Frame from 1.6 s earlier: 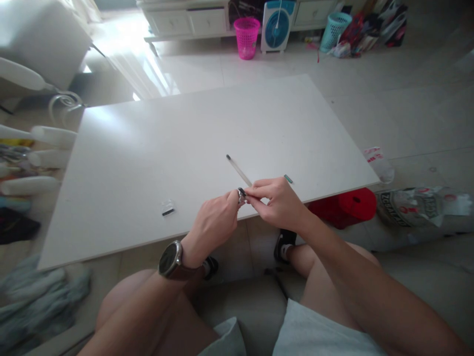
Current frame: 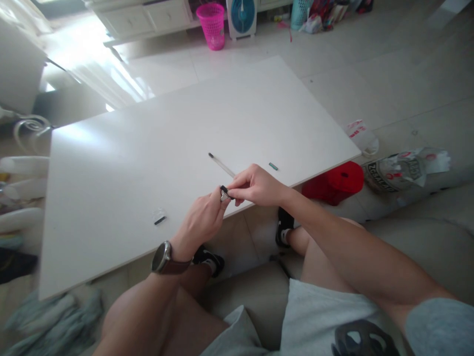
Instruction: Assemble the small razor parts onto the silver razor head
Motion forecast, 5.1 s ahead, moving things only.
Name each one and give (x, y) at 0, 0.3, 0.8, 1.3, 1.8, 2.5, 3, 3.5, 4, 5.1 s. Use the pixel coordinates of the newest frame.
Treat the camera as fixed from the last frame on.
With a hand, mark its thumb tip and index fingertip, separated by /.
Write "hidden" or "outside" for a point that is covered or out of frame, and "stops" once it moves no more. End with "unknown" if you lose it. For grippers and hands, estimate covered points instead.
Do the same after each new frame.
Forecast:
razor handle with silver head: (223, 195) (221, 193) (219, 191) (219, 189) (219, 188) (221, 187) (221, 184) (219, 182) (219, 182) (224, 186)
small black razor cartridge: (225, 190) (224, 188) (223, 182) (222, 178) (223, 175) (225, 175) (225, 172) (227, 169) (226, 172) (227, 179)
left hand: (230, 197)/(227, 204) (230, 197)/(224, 206) (230, 194)/(222, 201) (224, 192)/(221, 195) (221, 192)/(217, 192) (222, 192)/(221, 194) (223, 187)/(224, 196) (219, 185)/(220, 197) (220, 186)/(219, 197) (223, 190)/(221, 201)
right hand: (230, 194)/(225, 202) (230, 193)/(225, 201) (226, 187)/(222, 192) (225, 183)/(223, 190) (225, 180)/(225, 187) (228, 180)/(227, 190) (229, 177)/(226, 185) (228, 174)/(228, 180) (224, 178)/(226, 177) (230, 183)/(228, 186)

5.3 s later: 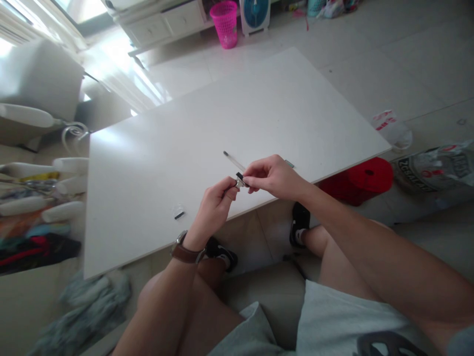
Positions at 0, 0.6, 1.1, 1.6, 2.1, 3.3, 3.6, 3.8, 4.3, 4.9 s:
razor handle with silver head: (238, 184) (238, 187) (240, 188) (242, 189) (242, 188) (243, 191) (243, 190) (244, 190) (244, 192) (244, 196)
left hand: (237, 188)/(234, 199) (238, 190)/(237, 200) (239, 192)/(243, 198) (243, 194)/(246, 200) (244, 192)/(247, 199) (247, 194)/(244, 207) (247, 192)/(248, 201) (248, 192)/(249, 200) (246, 197)/(244, 207) (250, 200)/(244, 201)
right hand: (244, 182)/(243, 185) (244, 185)/(243, 188) (244, 188)/(245, 190) (247, 186)/(244, 189) (248, 184)/(245, 189) (249, 187)/(246, 192) stops

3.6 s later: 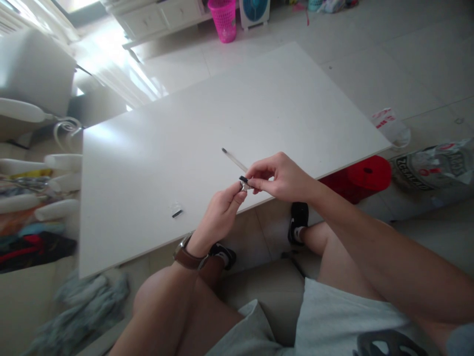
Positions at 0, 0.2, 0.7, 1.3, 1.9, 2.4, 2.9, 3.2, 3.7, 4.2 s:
razor handle with silver head: (242, 188) (243, 188) (244, 190) (243, 194) (236, 193) (236, 192) (236, 193) (238, 194) stops

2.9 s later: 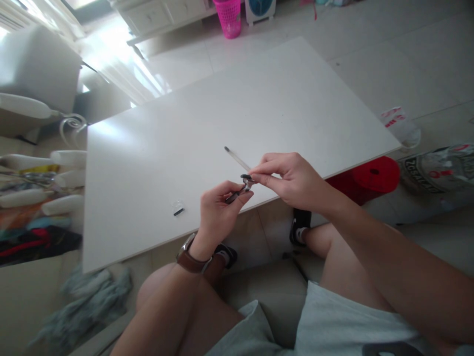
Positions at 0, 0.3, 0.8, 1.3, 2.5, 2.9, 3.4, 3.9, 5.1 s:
small black razor cartridge: (247, 177) (251, 179) (254, 184) (255, 185) (257, 187) (257, 186) (254, 186) (250, 183) (251, 181)
right hand: (252, 177)/(248, 187) (256, 180)/(250, 188) (257, 185)/(251, 186) (259, 186)/(253, 188) (263, 187)/(254, 190) (261, 186)/(252, 189) (257, 188)/(251, 191) (254, 184)/(247, 187) (253, 183)/(248, 182)

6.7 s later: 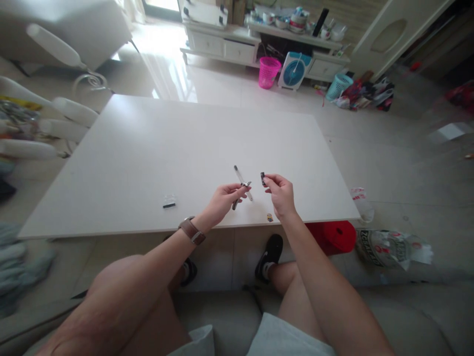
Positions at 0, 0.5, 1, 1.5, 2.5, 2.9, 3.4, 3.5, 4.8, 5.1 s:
razor handle with silver head: (241, 193) (238, 192) (239, 185) (241, 187) (240, 189) (239, 188) (239, 188) (238, 188) (231, 182) (232, 182)
small black razor cartridge: (263, 179) (259, 178) (253, 181) (252, 184) (252, 185) (255, 184) (253, 184) (254, 184) (255, 178) (258, 179)
left hand: (250, 187)/(252, 191) (247, 182)/(252, 187) (247, 185)/(249, 187) (248, 189)/(250, 186) (249, 190)/(251, 188) (248, 188)/(252, 184) (244, 188)/(249, 181) (244, 187)/(249, 181) (238, 182)/(242, 185) (238, 182)/(243, 185)
right hand: (263, 177)/(262, 177) (260, 176)/(259, 170) (256, 180)/(252, 179) (252, 184)/(258, 178) (252, 185)/(259, 176) (252, 184)/(259, 174) (251, 184)/(254, 175) (251, 184)/(254, 174) (264, 176)/(256, 174) (267, 174)/(257, 174)

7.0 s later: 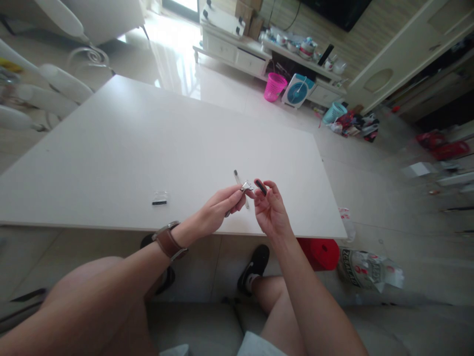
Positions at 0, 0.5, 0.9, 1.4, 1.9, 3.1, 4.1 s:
razor handle with silver head: (240, 196) (245, 198) (244, 198) (244, 199) (244, 199) (247, 205) (250, 217)
small black razor cartridge: (261, 187) (256, 192) (255, 193) (255, 194) (254, 196) (255, 202) (258, 220)
left hand: (244, 189)/(251, 202) (252, 196)/(241, 214) (251, 195)/(241, 213) (253, 197)/(239, 214) (250, 198)/(244, 213) (254, 206)/(246, 221) (257, 216)/(241, 239)
right hand: (269, 188)/(267, 184) (263, 195)/(264, 188) (261, 196)/(262, 189) (260, 198)/(264, 201) (255, 203)/(262, 205) (251, 211)/(259, 208) (259, 221)/(259, 220)

